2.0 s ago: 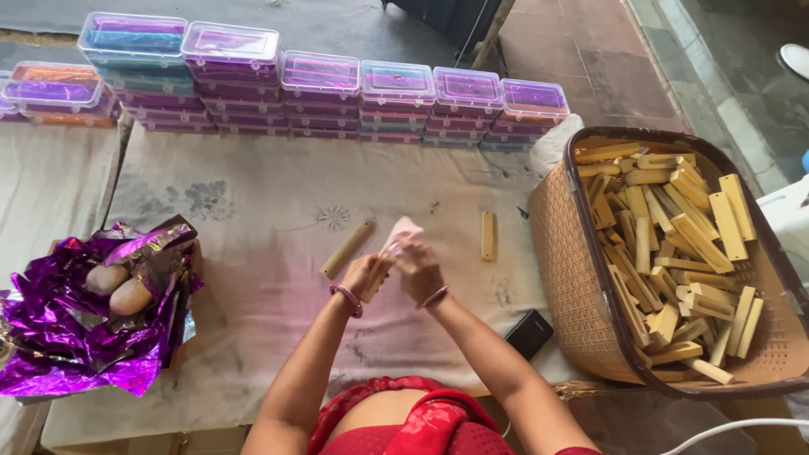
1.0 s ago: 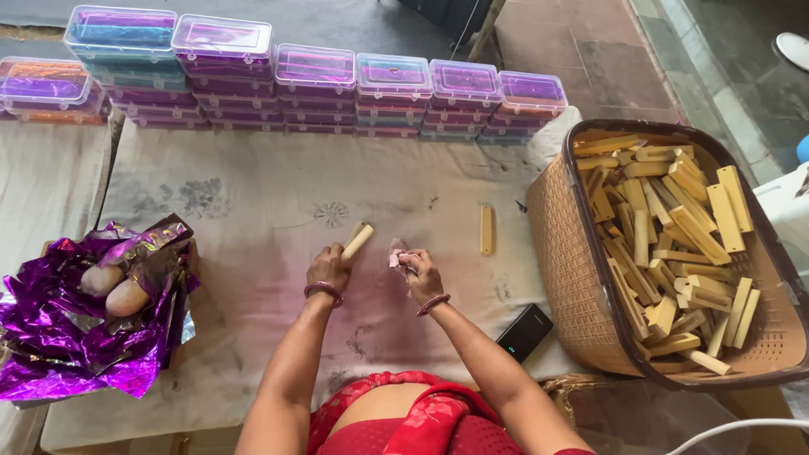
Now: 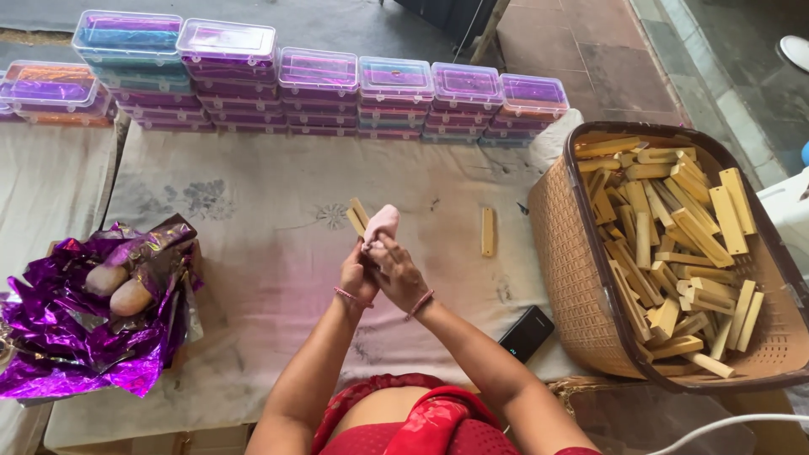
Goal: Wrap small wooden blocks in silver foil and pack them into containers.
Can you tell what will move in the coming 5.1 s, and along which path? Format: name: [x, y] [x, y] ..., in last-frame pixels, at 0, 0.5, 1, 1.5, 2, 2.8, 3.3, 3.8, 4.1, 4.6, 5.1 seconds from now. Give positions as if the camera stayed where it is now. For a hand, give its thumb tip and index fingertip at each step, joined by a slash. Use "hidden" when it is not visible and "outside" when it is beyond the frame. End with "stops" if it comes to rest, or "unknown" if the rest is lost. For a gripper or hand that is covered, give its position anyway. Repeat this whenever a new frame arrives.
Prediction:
pink cloth: [382, 224] [401, 258] [389, 253] [382, 257] [415, 249] [415, 244] [415, 244] [388, 243] [405, 211] [380, 240] [418, 219]
small wooden block: [362, 220] [378, 263] [410, 260] [407, 269] [386, 272] [400, 265] [396, 256] [380, 223] [391, 250] [391, 214] [398, 228]
small wooden block: [355, 224] [378, 267] [409, 262] [406, 272] [385, 274] [400, 268] hidden hidden hidden hidden hidden
left hand: [357, 239]/[376, 229] [374, 273]/[367, 247] [370, 284]/[368, 269] [363, 282]/[365, 256] [374, 281]/[371, 265] [392, 278]/[388, 254] [386, 276]/[382, 259] [373, 249]/[379, 241] [379, 251]/[392, 251] [367, 242]/[385, 239] [392, 250]/[399, 236]
right hand: [376, 270]/[371, 249] [408, 269]/[401, 259] [394, 273]/[378, 257] [375, 277]/[365, 267] [418, 270]/[403, 254] [421, 264]/[413, 252] [420, 239]/[420, 238] [384, 273]/[386, 255] [385, 250]/[390, 221] [370, 298]/[365, 262] [394, 264]/[410, 235]

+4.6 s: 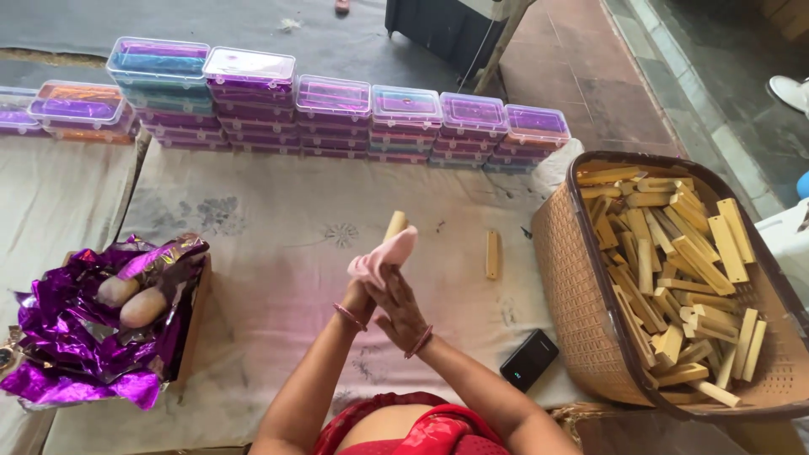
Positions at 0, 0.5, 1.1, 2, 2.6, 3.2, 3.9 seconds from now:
pink cloth: [384, 255] [422, 236] [408, 227] [376, 267] [397, 266] [364, 273] [366, 273]
small wooden block: [394, 231] [402, 245] [418, 242] [412, 276] [387, 288] [328, 291] [332, 301]
small wooden block: hidden hidden hidden hidden [387, 292] [362, 298] [332, 305]
left hand: [370, 258]/[388, 255] [395, 267]/[402, 253] [407, 264]/[412, 247] [372, 295]/[372, 282] [364, 295]/[367, 279] [313, 302]/[322, 288] [318, 308]/[321, 288]
right hand: [374, 312]/[369, 277] [397, 279]/[413, 252] [416, 246]/[434, 226] [382, 289]/[374, 275] [412, 290]/[408, 272] [335, 303]/[332, 279] [341, 307]/[340, 286]

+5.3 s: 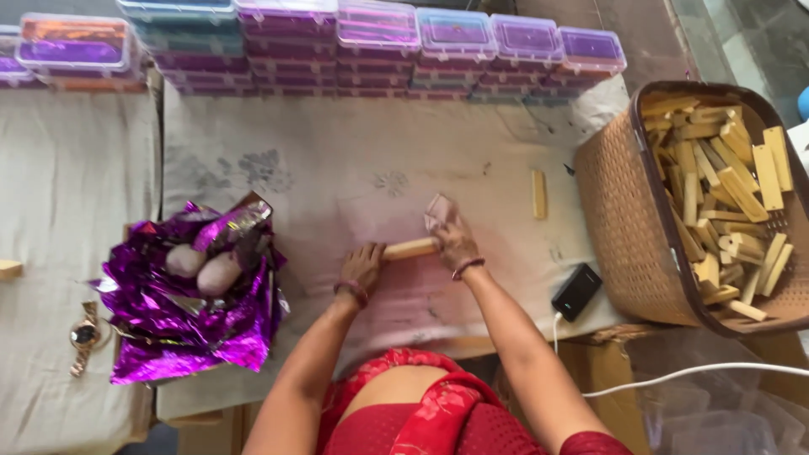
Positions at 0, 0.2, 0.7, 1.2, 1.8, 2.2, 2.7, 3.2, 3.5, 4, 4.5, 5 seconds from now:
pink cloth: [440, 212] [455, 214] [477, 214] [478, 211] [459, 224] [471, 217] [442, 216] [495, 210] [439, 215] [474, 222] [464, 209] [498, 189]
small wooden block: [410, 249] [436, 244] [452, 246] [449, 243] [438, 244] [452, 241] [469, 233] [460, 235] [471, 232] [459, 240] [456, 181] [463, 220]
small wooden block: [410, 253] [436, 249] [452, 250] [449, 247] [451, 245] [452, 244] [469, 236] [460, 240] [471, 236] hidden hidden hidden
left hand: [386, 260]/[383, 243] [419, 256]/[413, 243] [433, 259]/[426, 247] [438, 255]/[432, 241] [430, 253]/[429, 243] [434, 252]/[431, 237] [427, 250]/[424, 234] [436, 247]/[431, 231] [424, 252]/[421, 233] [450, 250]/[440, 227] [442, 220]/[453, 210] [461, 226]/[462, 209]
right hand: [439, 239]/[433, 230] [459, 232]/[451, 227] [473, 244]/[470, 228] [468, 251]/[464, 235] [456, 231]/[452, 219] [477, 245]/[466, 220] [443, 250]/[430, 228] [491, 219]/[486, 204] [444, 247]/[429, 227] [475, 244]/[465, 224] [459, 260]/[464, 226] [494, 206]/[496, 193]

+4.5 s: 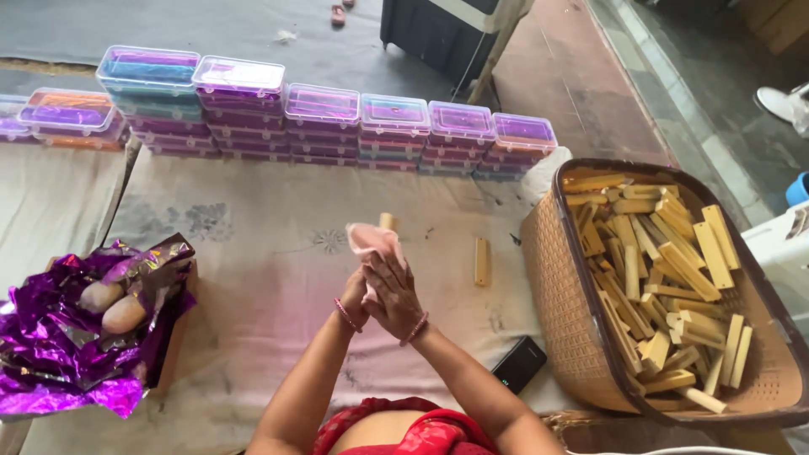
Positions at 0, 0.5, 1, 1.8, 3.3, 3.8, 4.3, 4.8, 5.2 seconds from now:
pink cloth: [373, 243] [417, 230] [397, 225] [414, 279] [391, 273] [389, 275] [386, 245] [361, 260] [403, 253]
small wooden block: [387, 225] [390, 261] [399, 275] [388, 285] [372, 296] [375, 292] [371, 300] [380, 245] [383, 291]
left hand: [370, 260]/[385, 253] [384, 266]/[392, 252] [391, 271]/[397, 256] [375, 297]/[367, 277] [361, 306]/[360, 287] [377, 300]/[374, 281] [371, 276]/[385, 270] [360, 275]/[373, 263] [375, 284]/[389, 285]
right hand: [366, 293]/[372, 259] [413, 246]/[416, 234] [416, 227]/[416, 218] [405, 291]/[403, 273] [393, 301]/[380, 273] [394, 297]/[385, 274] [373, 264]/[377, 239] [359, 294]/[358, 278] [405, 242]/[408, 250]

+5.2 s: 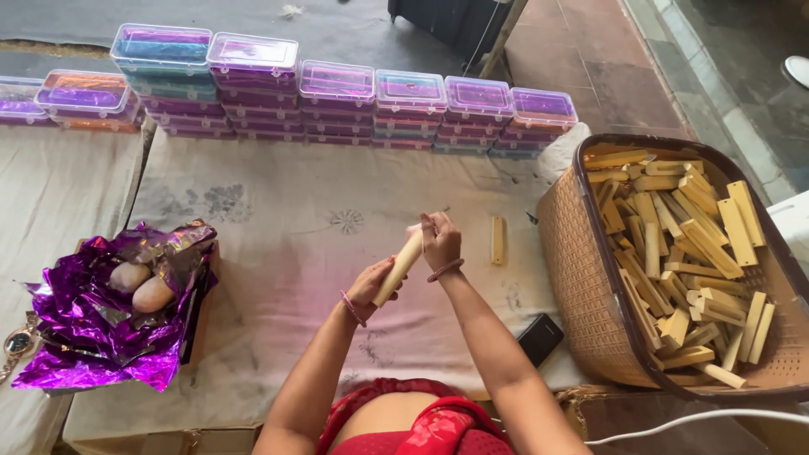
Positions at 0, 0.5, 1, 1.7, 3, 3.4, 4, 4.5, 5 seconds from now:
pink cloth: [418, 229] [390, 253] [419, 224] [430, 250] [420, 233] [368, 277] [404, 250] [414, 264] [378, 264]
small wooden block: [399, 267] [411, 234] [380, 257] [408, 273] [390, 249] [404, 270] [381, 275] [384, 276] [412, 266]
left hand: [391, 259]/[405, 261] [382, 254]/[401, 250] [374, 253]/[387, 257] [405, 270]/[413, 260] [371, 261]/[367, 245] [367, 282]/[362, 257] [369, 290]/[360, 253] stops
right hand: [420, 218]/[423, 225] [369, 302]/[365, 273] [405, 231]/[405, 227] [429, 230]/[417, 238] [413, 241]/[413, 224] [369, 282]/[362, 268] [404, 264]/[397, 249] [411, 281]/[409, 258] [376, 289]/[370, 266]

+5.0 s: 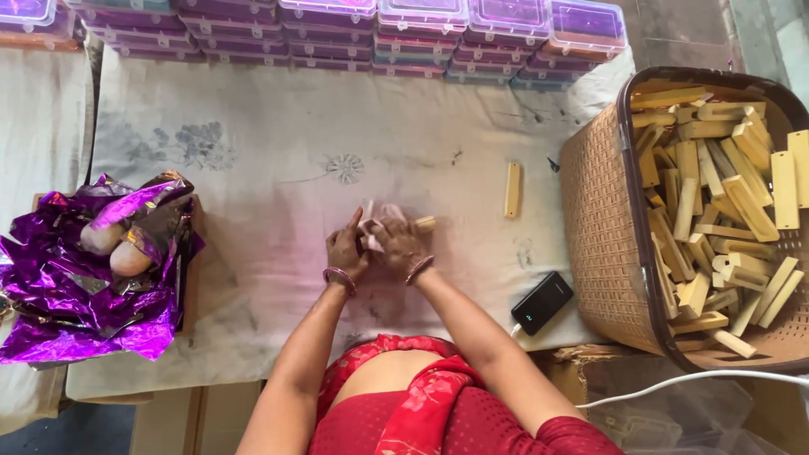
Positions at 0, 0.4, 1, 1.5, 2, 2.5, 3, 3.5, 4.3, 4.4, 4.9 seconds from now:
pink cloth: [379, 221] [451, 203] [404, 210] [428, 203] [425, 210] [408, 212] [423, 218] [422, 198] [391, 224] [366, 232] [383, 187]
small wooden block: [417, 225] [403, 229] [379, 236] [408, 232] [400, 237] [395, 207] [407, 236] [392, 215] [361, 210] [352, 203] [378, 247]
left hand: [370, 251]/[361, 211] [378, 247]/[377, 231] [372, 248]/[369, 233] [398, 245]/[398, 220] [396, 226]/[407, 228] [383, 212]/[396, 213] [398, 236]/[405, 236] [381, 221]/[395, 215] [344, 202]/[346, 202] [338, 200]/[356, 198] [381, 215]/[394, 213]
right hand: [378, 248]/[371, 224] [447, 205]/[454, 188] [392, 242]/[391, 219] [426, 233]/[421, 212] [395, 242]/[395, 222] [402, 222]/[406, 218] [425, 206]/[424, 206] [443, 194]/[431, 190] [375, 226]/[385, 218] [353, 251]/[354, 236] [400, 191]/[392, 169]

